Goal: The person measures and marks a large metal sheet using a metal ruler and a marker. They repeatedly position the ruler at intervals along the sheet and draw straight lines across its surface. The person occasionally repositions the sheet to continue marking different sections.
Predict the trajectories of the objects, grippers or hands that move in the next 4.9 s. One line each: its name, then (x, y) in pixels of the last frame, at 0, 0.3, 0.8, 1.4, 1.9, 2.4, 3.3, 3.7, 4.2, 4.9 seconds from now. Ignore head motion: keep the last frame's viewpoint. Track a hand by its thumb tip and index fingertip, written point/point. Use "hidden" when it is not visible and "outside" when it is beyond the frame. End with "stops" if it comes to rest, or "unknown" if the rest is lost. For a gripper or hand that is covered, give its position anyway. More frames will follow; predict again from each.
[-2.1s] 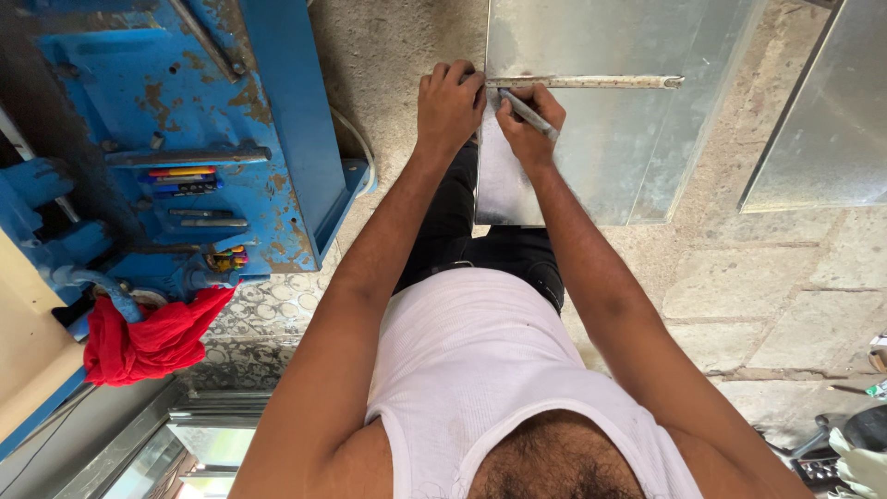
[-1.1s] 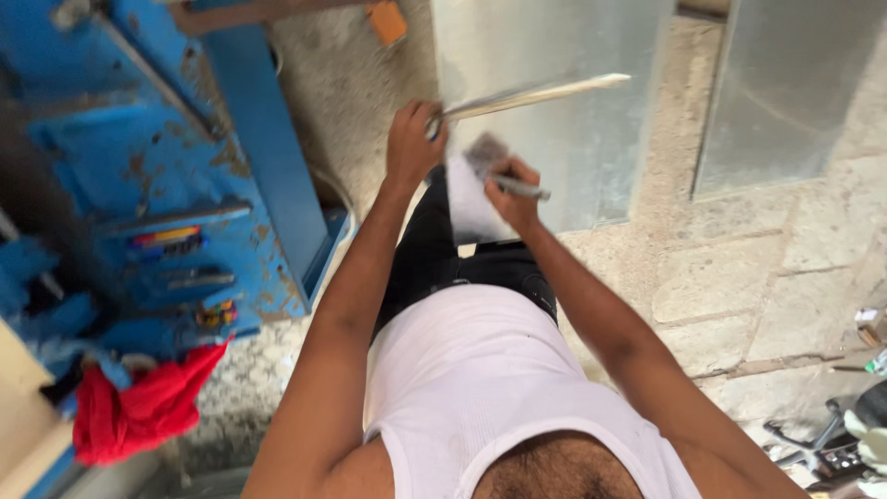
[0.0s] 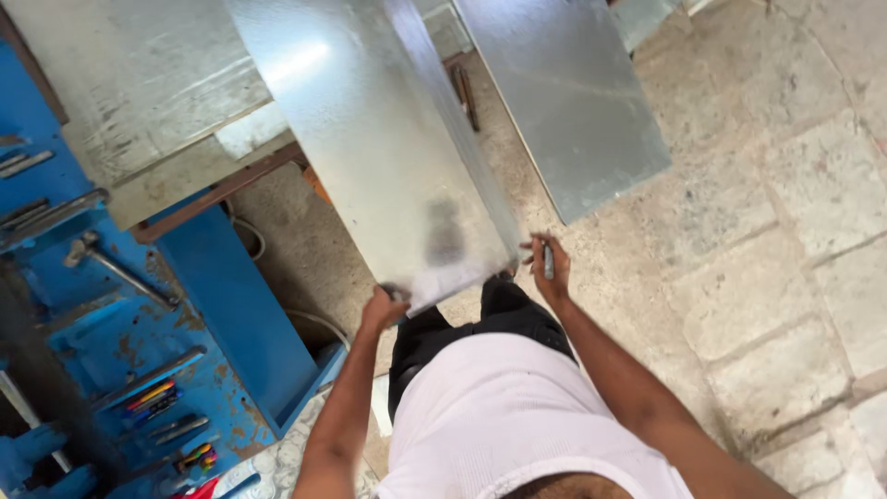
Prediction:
grey marker pen: (547, 261) (629, 223) (661, 153) (656, 147) (633, 153) (626, 158) (494, 232) (405, 268) (407, 250) (442, 167)
blue tape measure: (396, 294) (404, 295) (536, 252) (541, 244) (548, 245) (551, 254) (336, 336) (339, 289) (365, 279) (281, 235)
galvanized metal sheet: (367, 146) (386, 140) (358, 134) (358, 134) (358, 134) (358, 134) hidden hidden hidden hidden
galvanized metal sheet with AM/NS INDIA stamp: (568, 97) (568, 97) (560, 106) (545, 102) (531, 100) (515, 92) (332, 168) (337, 183) stops
left hand: (409, 305)/(383, 292) (414, 296)/(395, 288) (540, 231)/(531, 225) (550, 229)/(537, 220) (558, 227)/(536, 221) (559, 240)/(544, 227) (344, 326)/(339, 311) (348, 291)/(325, 252) (369, 288)/(366, 258) (287, 236)/(283, 228)
right hand: (534, 244)/(531, 239) (624, 204)/(626, 198) (646, 149)/(656, 133) (634, 153)/(646, 135) (629, 153)/(630, 139) (617, 156)/(634, 135) (479, 236)/(486, 221) (386, 265)/(387, 257) (389, 262)/(393, 249) (429, 166)/(436, 163)

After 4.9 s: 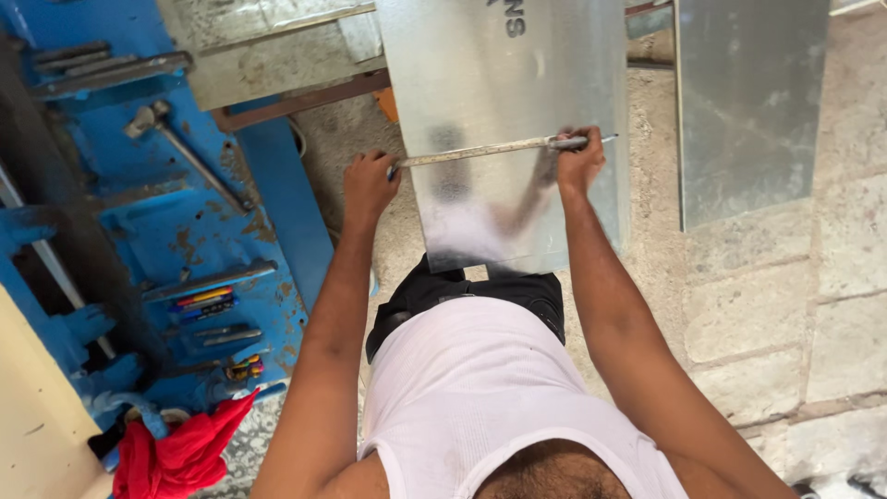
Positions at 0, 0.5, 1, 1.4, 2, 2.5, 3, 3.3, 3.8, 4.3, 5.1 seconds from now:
grey marker pen: (579, 141) (577, 145) (579, 139) (570, 147) (449, 170) (450, 170) (452, 170) (452, 171) (452, 171) (458, 164) (547, 208)
left hand: (399, 171)/(396, 161) (403, 164)/(400, 153) (405, 162)/(401, 154) (408, 162)/(404, 155) (406, 161)/(403, 154) (407, 162)/(404, 154) (408, 161)/(405, 154) (408, 161)/(405, 154) (408, 160)/(405, 153) (409, 160)/(406, 152) (413, 166)/(406, 146)
right hand: (564, 135)/(575, 136) (567, 132)/(575, 134) (568, 127)/(576, 129) (563, 130)/(557, 117) (429, 164)/(436, 160) (429, 166)/(434, 160) (431, 166)/(435, 161) (431, 169)/(437, 162) (432, 168)/(436, 161) (434, 161)/(438, 158) (523, 196)/(528, 196)

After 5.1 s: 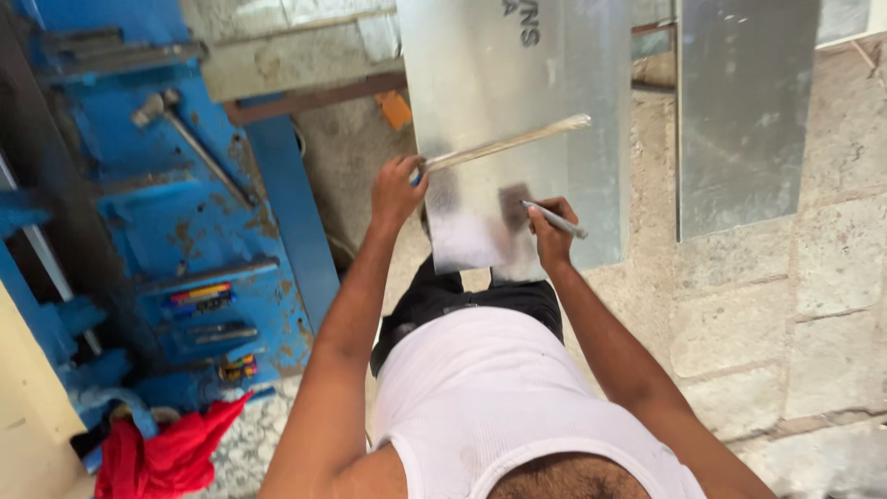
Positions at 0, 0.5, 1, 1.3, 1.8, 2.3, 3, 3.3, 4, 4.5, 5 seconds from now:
grey marker pen: (554, 219) (552, 226) (554, 229) (600, 236) (767, 205) (770, 182) (757, 174) (752, 174) (744, 189) (649, 187) (564, 183)
blue tape measure: (417, 173) (372, 227) (450, 258) (465, 251) (597, 252) (621, 255) (617, 247) (622, 251) (614, 276) (498, 290) (407, 265)
galvanized metal sheet with AM/NS INDIA stamp: (485, 128) (485, 128) (516, 93) (540, 96) (465, 68) (465, 68) (465, 68) (465, 68) (465, 68) (465, 68) hidden
galvanized metal sheet with AM/NS INDIA stamp: (744, 111) (744, 111) (744, 111) (744, 111) (722, 125) (736, 123) (705, 113) (702, 118) (691, 101) (562, 78) (476, 59)
left hand: (426, 174)/(420, 155) (384, 216)/(381, 203) (452, 266)/(449, 243) (467, 265)/(460, 247) (610, 252)/(605, 243) (636, 261)/(616, 234) (631, 240)/(623, 230) (639, 243)/(624, 227) (630, 279)/(618, 244) (514, 289)/(498, 253) (423, 256)/(424, 243)
right hand: (532, 207)/(536, 207) (547, 206)/(552, 195) (548, 220)/(554, 203) (596, 226)/(600, 210) (753, 193)/(773, 185) (773, 162)/(805, 158) (754, 165)/(762, 159) (747, 165)/(755, 162) (735, 177)/(752, 178) (633, 180)/(641, 182) (548, 182)/(559, 179)

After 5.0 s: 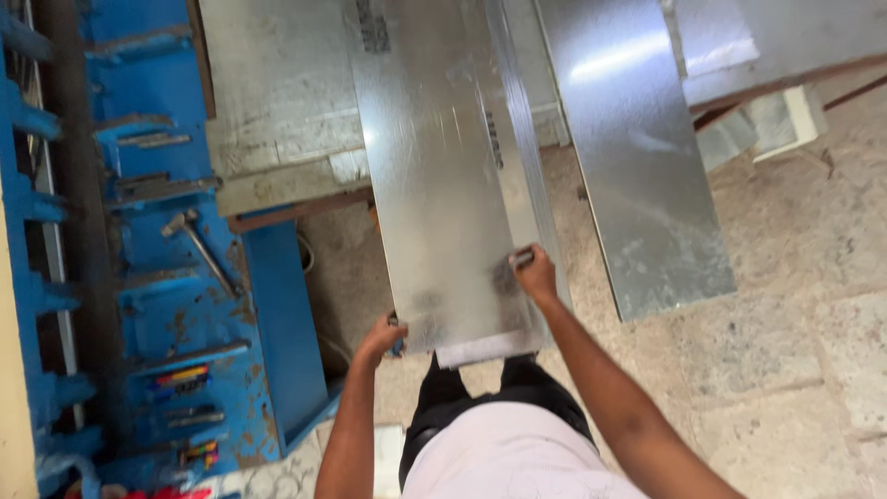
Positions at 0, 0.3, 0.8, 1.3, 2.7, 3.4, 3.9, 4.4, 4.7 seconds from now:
grey marker pen: (524, 258) (517, 288) (481, 320) (499, 321) (519, 245) (497, 266) (416, 273) stops
blue tape measure: (396, 337) (402, 327) (454, 328) (468, 342) (372, 273) (375, 267) stops
galvanized metal sheet with AM/NS INDIA stamp: (437, 173) (432, 161) (425, 238) stops
left hand: (410, 328)/(413, 318) (409, 330)/(406, 308) (475, 345)/(465, 293) (486, 349)/(466, 305) (377, 271)/(373, 267) (381, 266)/(376, 262) stops
right hand: (509, 257)/(520, 255) (502, 284)/(512, 283) (466, 321)/(469, 318) (477, 334)/(481, 317) (509, 242)/(515, 243) (483, 250)/(476, 250) (398, 271)/(401, 266) stops

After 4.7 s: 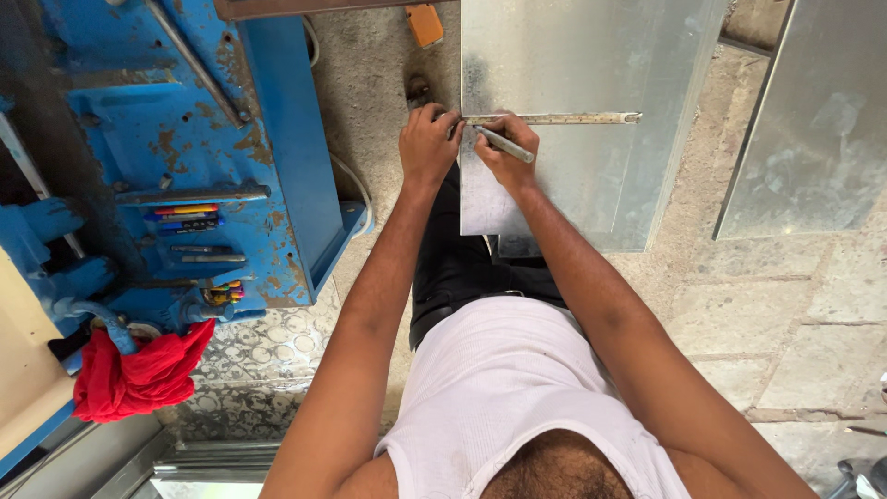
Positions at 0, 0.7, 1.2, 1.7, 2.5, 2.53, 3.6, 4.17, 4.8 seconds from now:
grey marker pen: (504, 144) (507, 148) (505, 146) (520, 156) (707, 252) (710, 254) (821, 208) (802, 198) (814, 186)
blue tape measure: (455, 125) (455, 127) (455, 126) (453, 131) (455, 239) (463, 241) (503, 260) (565, 276) (653, 206)
galvanized metal sheet with AM/NS INDIA stamp: (552, 111) (552, 111) (552, 111) (552, 111) (588, 121) (594, 120) (794, 60) outside outside
galvanized metal sheet: (815, 125) (815, 125) (815, 125) (815, 125) (815, 125) (815, 125) (757, 164) (749, 149) (760, 92)
left hand: (462, 126)/(457, 116) (462, 128)/(457, 117) (461, 127)/(456, 117) (460, 130)/(455, 121) (467, 243)/(455, 215) (473, 247)/(458, 220) (516, 275)/(497, 260) (577, 280)/(572, 277) (671, 210)/(657, 197)
right hand: (482, 134)/(489, 129) (483, 141)/(489, 135) (483, 141)/(487, 136) (491, 155)/(495, 151) (710, 225)/(709, 213) (715, 227)/(714, 216) (811, 191)/(841, 195) (780, 187)/(813, 186) (802, 179)/(817, 179)

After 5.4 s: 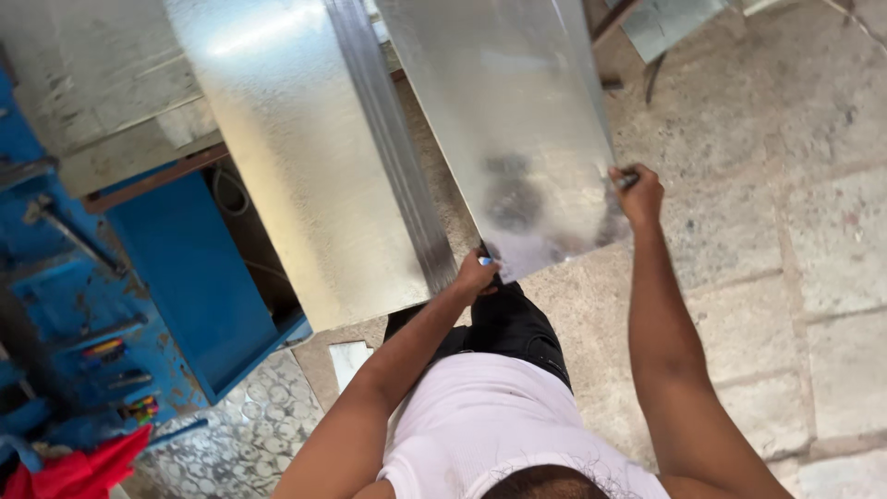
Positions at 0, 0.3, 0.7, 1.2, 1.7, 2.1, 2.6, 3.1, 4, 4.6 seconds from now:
grey marker pen: (628, 179) (601, 187) (406, 239) (364, 253) (330, 252) (433, 180) (395, 175) (384, 169) (284, 218) (284, 218)
blue tape measure: (486, 265) (445, 305) (269, 311) (278, 288) (283, 266) (220, 230) (235, 220) (238, 216) stops
galvanized metal sheet: (506, 125) (470, 142) (308, 175) (327, 191) stops
left hand: (500, 267)/(492, 256) (454, 306)/(456, 279) (287, 300)/(286, 291) (286, 286)/(273, 253) (296, 283)/(277, 235) (231, 229)/(230, 224) (243, 220)/(240, 214) (245, 216)/(240, 208) stops
right hand: (608, 171)/(622, 176) (576, 181)/(586, 180) (384, 241)/(400, 228) (345, 254)/(356, 236) (307, 257)/(315, 243) (412, 171)/(429, 164) (387, 165)/(396, 160) (374, 156)/(389, 152) (269, 214)/(272, 210) (269, 214)/(271, 211)

